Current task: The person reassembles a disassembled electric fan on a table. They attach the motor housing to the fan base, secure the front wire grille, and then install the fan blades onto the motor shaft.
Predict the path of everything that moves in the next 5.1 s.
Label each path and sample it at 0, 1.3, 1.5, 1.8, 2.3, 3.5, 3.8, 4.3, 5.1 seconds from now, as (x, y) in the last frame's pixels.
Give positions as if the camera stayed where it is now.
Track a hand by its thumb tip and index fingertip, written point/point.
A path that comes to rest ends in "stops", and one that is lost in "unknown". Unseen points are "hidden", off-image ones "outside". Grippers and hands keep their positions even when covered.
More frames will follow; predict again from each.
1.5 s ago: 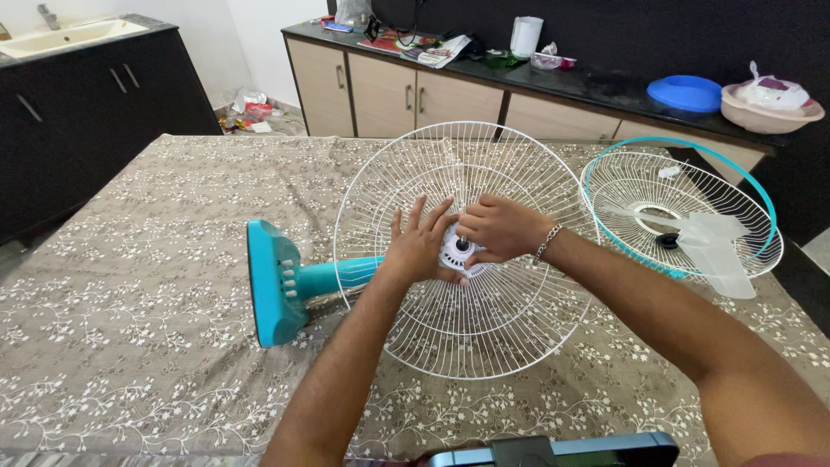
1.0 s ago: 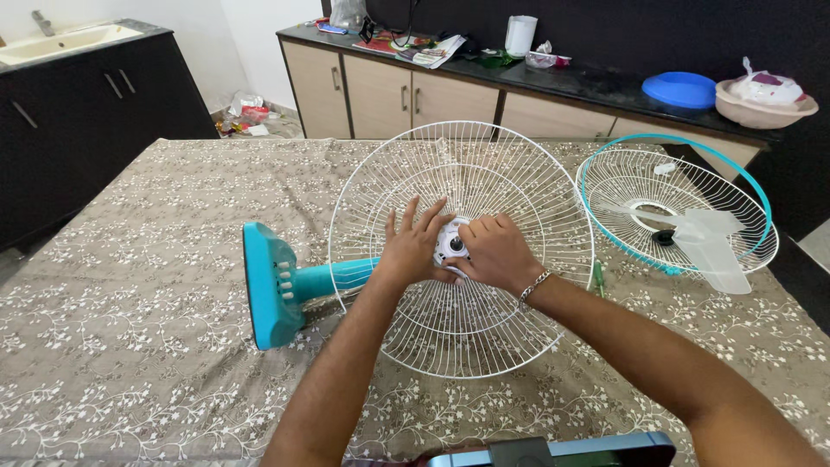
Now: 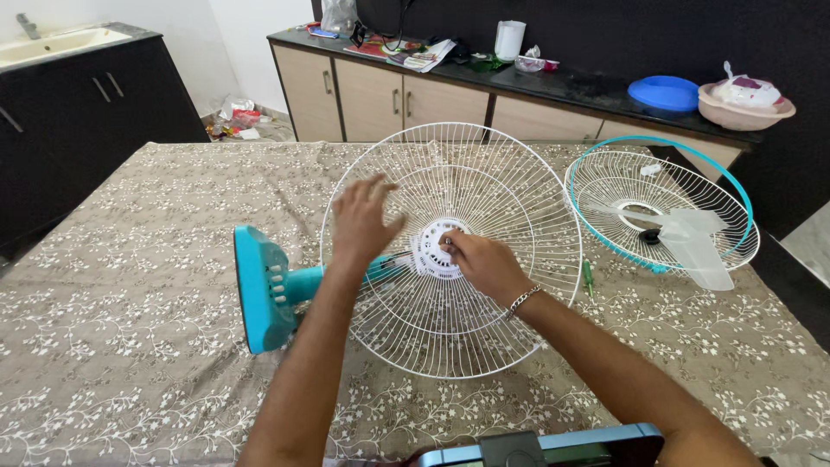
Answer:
teal table fan with white rear grille: (409, 257) (421, 237) stops
translucent three-blade fan propeller: (682, 231) (682, 231) (682, 231) (682, 231) (682, 231) (682, 208) (663, 145) (500, 221) (461, 238)
left hand: (407, 221)/(392, 188) (360, 184)/(365, 188) (357, 190)/(359, 189) (353, 202)/(353, 201) (349, 210)/(351, 218) (355, 208)/(340, 203) (370, 197)/(353, 187) (417, 219)/(419, 200) (449, 230)/(447, 225)
right hand: (447, 249)/(445, 245) (462, 238)/(459, 232) (467, 240)/(469, 231) (583, 195)/(588, 201) (650, 240)/(659, 249) (664, 246)/(726, 232) (643, 207)/(707, 177) (531, 265)/(551, 199) (505, 271)/(518, 218)

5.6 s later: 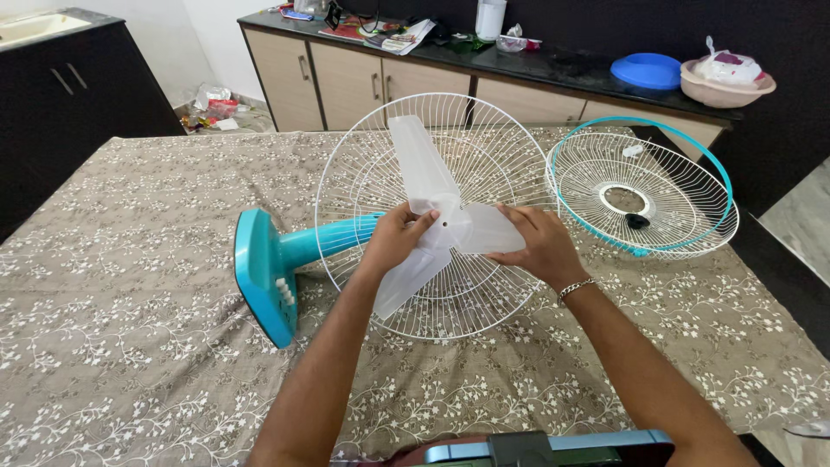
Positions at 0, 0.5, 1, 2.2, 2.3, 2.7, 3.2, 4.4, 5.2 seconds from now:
black blade cap: (637, 221) (637, 221) (637, 218) (599, 176) (579, 169) (457, 206) (443, 217) stops
left hand: (434, 214)/(430, 213) (434, 213)/(413, 203) (425, 201)/(407, 196) (413, 196)/(402, 188) (423, 201)/(418, 187) (459, 238)/(469, 203) (448, 242)/(451, 208) (455, 228)/(439, 211) (453, 234)/(446, 213)
right hand: (488, 260)/(501, 203) (529, 227)/(536, 198) (620, 224)/(642, 210) (585, 185)/(595, 168) (566, 174)/(578, 156) (477, 203)/(466, 204) (468, 216)/(472, 215) (474, 225)/(486, 215) (472, 227)/(482, 208)

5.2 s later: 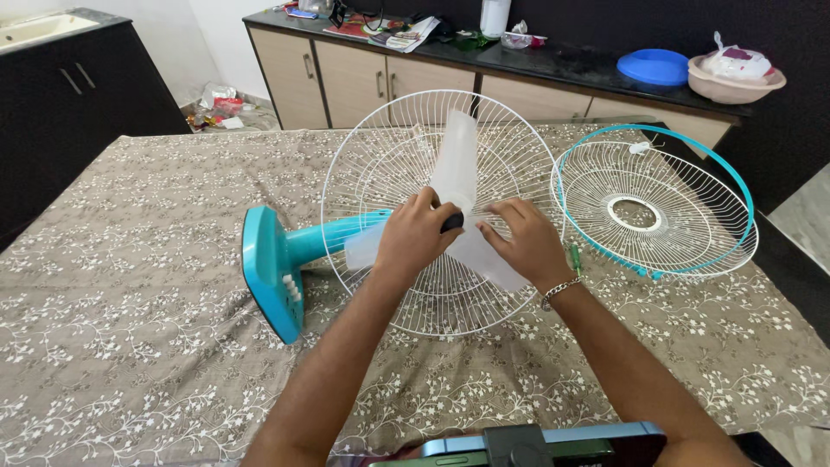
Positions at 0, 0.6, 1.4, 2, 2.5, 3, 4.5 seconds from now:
right hand: (479, 227)/(489, 207) (483, 228)/(490, 190) (464, 259)/(494, 221) (464, 250)/(490, 223) (475, 245)/(481, 231) (469, 248)/(479, 234) (478, 326)/(459, 294)

